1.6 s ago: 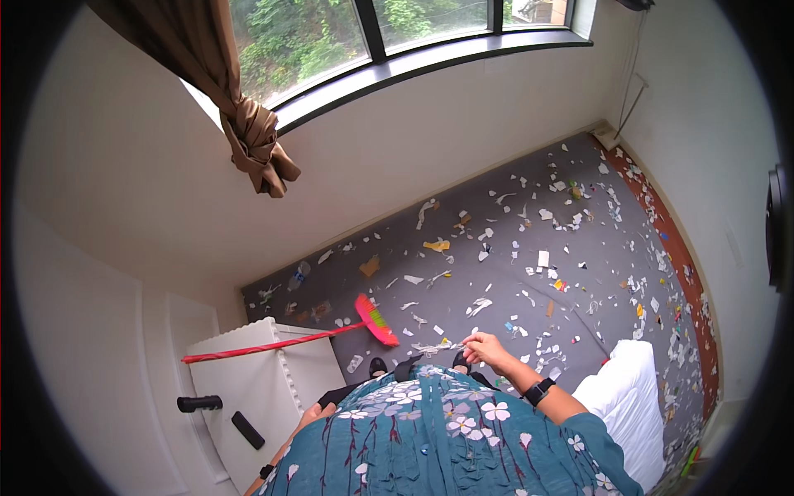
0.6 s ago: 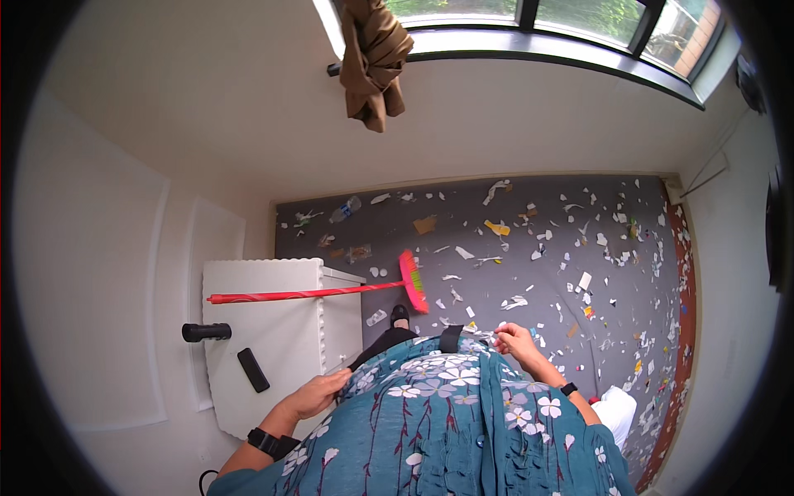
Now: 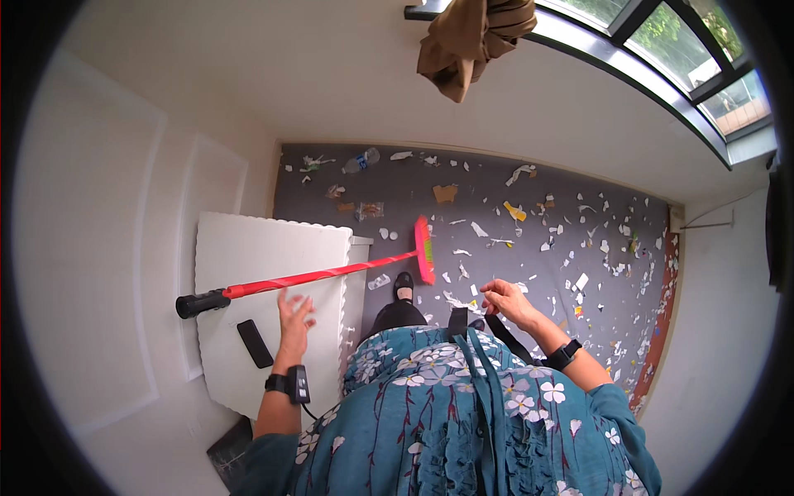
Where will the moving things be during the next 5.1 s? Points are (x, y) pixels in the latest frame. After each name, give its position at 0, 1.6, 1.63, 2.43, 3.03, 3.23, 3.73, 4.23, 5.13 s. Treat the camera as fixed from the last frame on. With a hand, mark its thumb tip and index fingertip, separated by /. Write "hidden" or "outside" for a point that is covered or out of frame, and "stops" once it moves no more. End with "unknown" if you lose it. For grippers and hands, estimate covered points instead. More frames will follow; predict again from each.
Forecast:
red broom: (351, 268) (473, 254) (468, 254) (473, 257) (464, 281) (449, 282) (459, 273) (468, 256) (457, 258)
left hand: (304, 297)/(293, 289) (521, 279)/(511, 273) (515, 279)/(506, 274) (515, 281)/(510, 279) (489, 278)/(480, 277) (468, 277)/(462, 276) (471, 269)/(464, 266) (477, 257)/(470, 250) (467, 255)/(461, 249)
right hand: (486, 294)/(480, 292) (569, 301)/(573, 292) (565, 298)/(569, 290) (573, 286)/(577, 282) (544, 289)/(547, 285) (520, 284)/(520, 278) (513, 273)/(515, 267) (509, 259)/(513, 252) (505, 240)/(506, 236)

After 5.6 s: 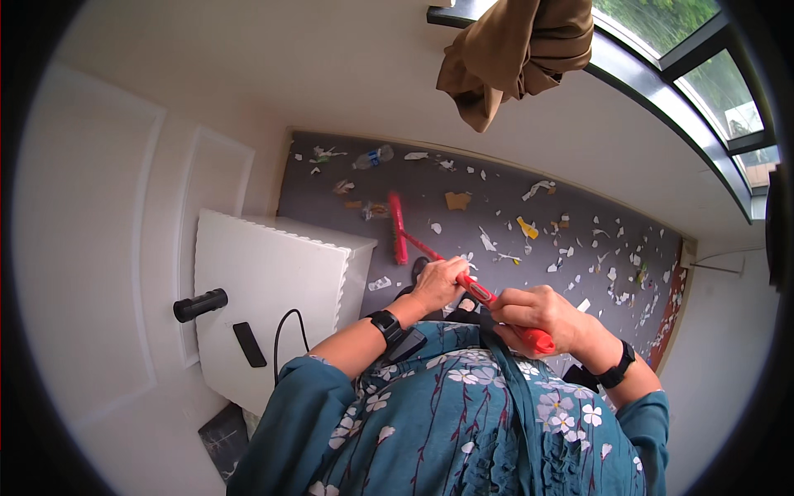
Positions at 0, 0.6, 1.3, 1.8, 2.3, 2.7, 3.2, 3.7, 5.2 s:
red broom: (462, 278) (396, 232) (428, 238) (458, 243) (505, 270) (486, 261) (530, 268) (539, 228) (475, 214)
brown cardboard scrap: (458, 201) (458, 201) (458, 201) (458, 201) (480, 209) (488, 210) stops
clear and brown snack wrapper: (375, 211) (373, 210) (361, 188) (416, 188) (456, 209) (474, 220) stops
left hand: (473, 281)/(465, 278) (416, 229)/(408, 232) (444, 240)/(435, 244) (473, 245)/(460, 249) (508, 276)/(502, 274) (486, 271)/(480, 268) (520, 278)/(515, 274) (522, 233)/(522, 232) (474, 224)/(466, 222)
right hand: (500, 327)/(505, 321) (403, 238)/(410, 232) (454, 243)/(456, 243) (490, 268)/(495, 264) (538, 289)/(542, 293) (530, 287)/(534, 288) (579, 294)/(586, 291) (586, 242)/(587, 249) (517, 231)/(522, 229)

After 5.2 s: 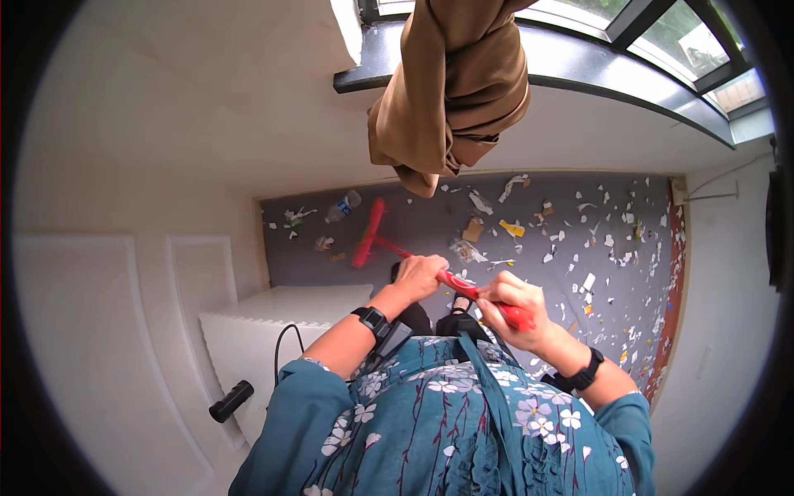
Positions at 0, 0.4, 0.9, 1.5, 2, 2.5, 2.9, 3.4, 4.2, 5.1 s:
red broom: (444, 277) (474, 287) (369, 281) (395, 286) (339, 265) (413, 269) (403, 267) (491, 274) (508, 281) (496, 316)
clear plastic bottle with blue label: (344, 207) (344, 207) (344, 207) (344, 207) (344, 207) (410, 204) (444, 208) (444, 208) (459, 200) (505, 202)
left hand: (449, 272)/(441, 272) (479, 288)/(472, 282) (379, 281)/(374, 280) (423, 282)/(411, 281) (359, 263)/(354, 262) (433, 270)/(426, 267) (418, 266)/(408, 266) (487, 275)/(488, 272) (501, 283)/(500, 279) (492, 322)/(488, 315)
right hand: (483, 301)/(487, 301) (495, 320)/(500, 321) (403, 305)/(407, 296) (409, 339)/(409, 329) (355, 289)/(358, 280) (425, 304)/(429, 298) (438, 295)/(442, 287) (529, 317)/(535, 308) (542, 329)/(548, 323) (525, 375)/(533, 368)

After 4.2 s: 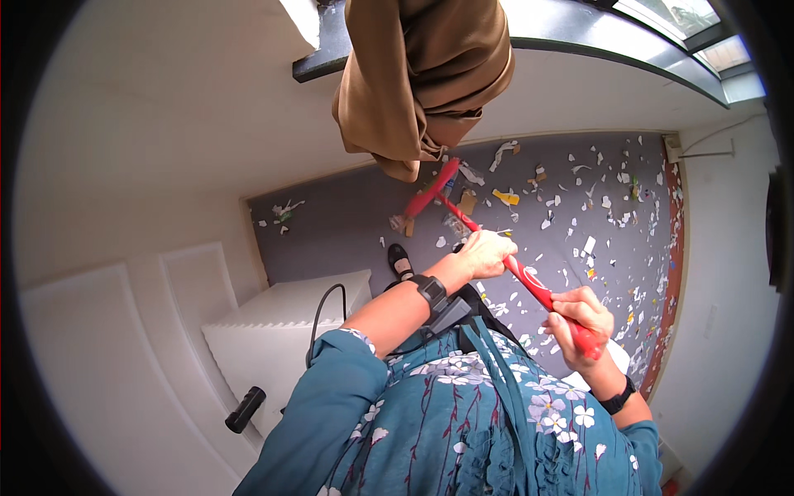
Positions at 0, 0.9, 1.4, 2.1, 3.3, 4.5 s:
red broom: (509, 262) (499, 300) (450, 313) (468, 285) (560, 263) (274, 257)
clear plastic bottle with blue label: (449, 177) (498, 177) (498, 177) (498, 177) (563, 171) hidden
left hand: (502, 260)/(501, 257) (496, 303)/(491, 296) (449, 319)/(442, 313) (465, 288)/(460, 283) (550, 268)/(542, 260) (298, 248)/(296, 248)
right hand: (550, 315)/(555, 309) (534, 364)/(543, 357) (519, 330)/(517, 337) (525, 330)/(528, 324) (604, 307)/(610, 305) (277, 279)/(270, 269)

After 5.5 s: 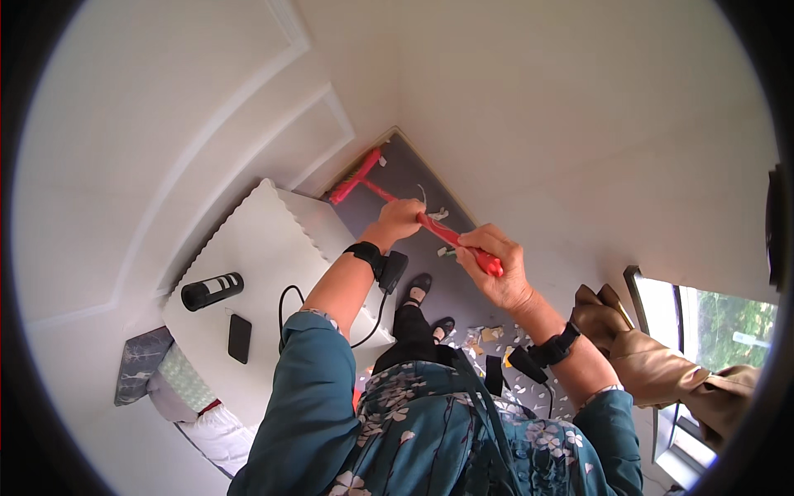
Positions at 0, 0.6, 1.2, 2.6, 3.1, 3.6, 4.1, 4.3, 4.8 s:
red broom: (423, 219) (445, 246) (503, 337) (510, 405) (526, 460) (536, 421) (554, 440) (556, 424) (559, 443)
left hand: (424, 222)/(424, 220) (446, 250)/(442, 248) (501, 336)/(498, 332) (491, 387)/(491, 382) (507, 452)/(509, 439) (517, 408)/(516, 397) (529, 436)/(531, 422) (532, 414)/(531, 405) (541, 431)/(541, 425)
right hand: (465, 257)/(467, 249) (492, 298)/(494, 291) (551, 398)/(555, 390) (517, 450)/(523, 448) outside (540, 460)/(545, 459) (555, 481)/(562, 478) (561, 465)/(566, 460) (562, 474)/(566, 472)

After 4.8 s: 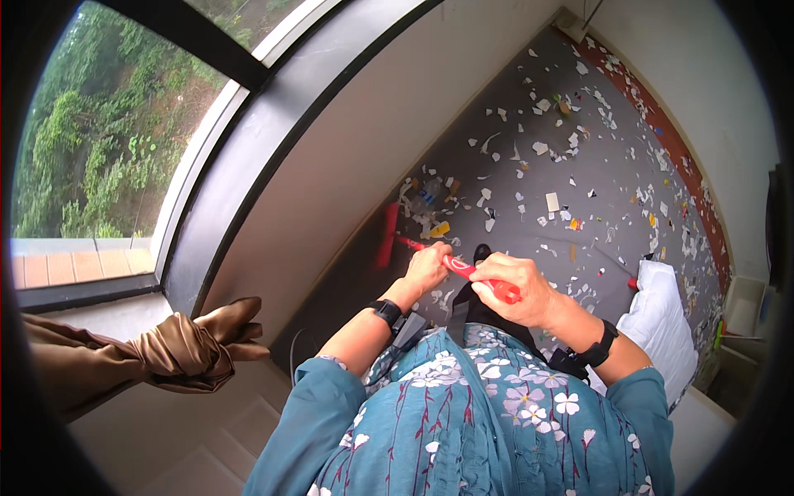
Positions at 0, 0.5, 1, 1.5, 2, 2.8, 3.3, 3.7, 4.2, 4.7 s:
red broom: (448, 260) (551, 223) (534, 200) (540, 225) (538, 236) (463, 340) (521, 351) (463, 378) (558, 343) (501, 336)
clear plastic bottle with blue label: (428, 195) (503, 168) stops
left hand: (456, 261)/(449, 258) (547, 233)/(532, 229) (527, 209)/(514, 207) (532, 236)/(519, 234) (533, 247)/(521, 245) (464, 329)/(460, 326) (531, 334)/(517, 328) (467, 364)/(461, 359) (560, 331)/(548, 326) (499, 321)/(486, 320)
right hand: (479, 289)/(476, 280) (599, 262)/(603, 245) (582, 216)/(583, 207) (599, 253)/(601, 238) (582, 271)/(586, 258) (505, 371)/(506, 367) (544, 418)/(544, 416) (504, 416)/(502, 410) (572, 408)/(581, 400) (549, 376)/(550, 372)

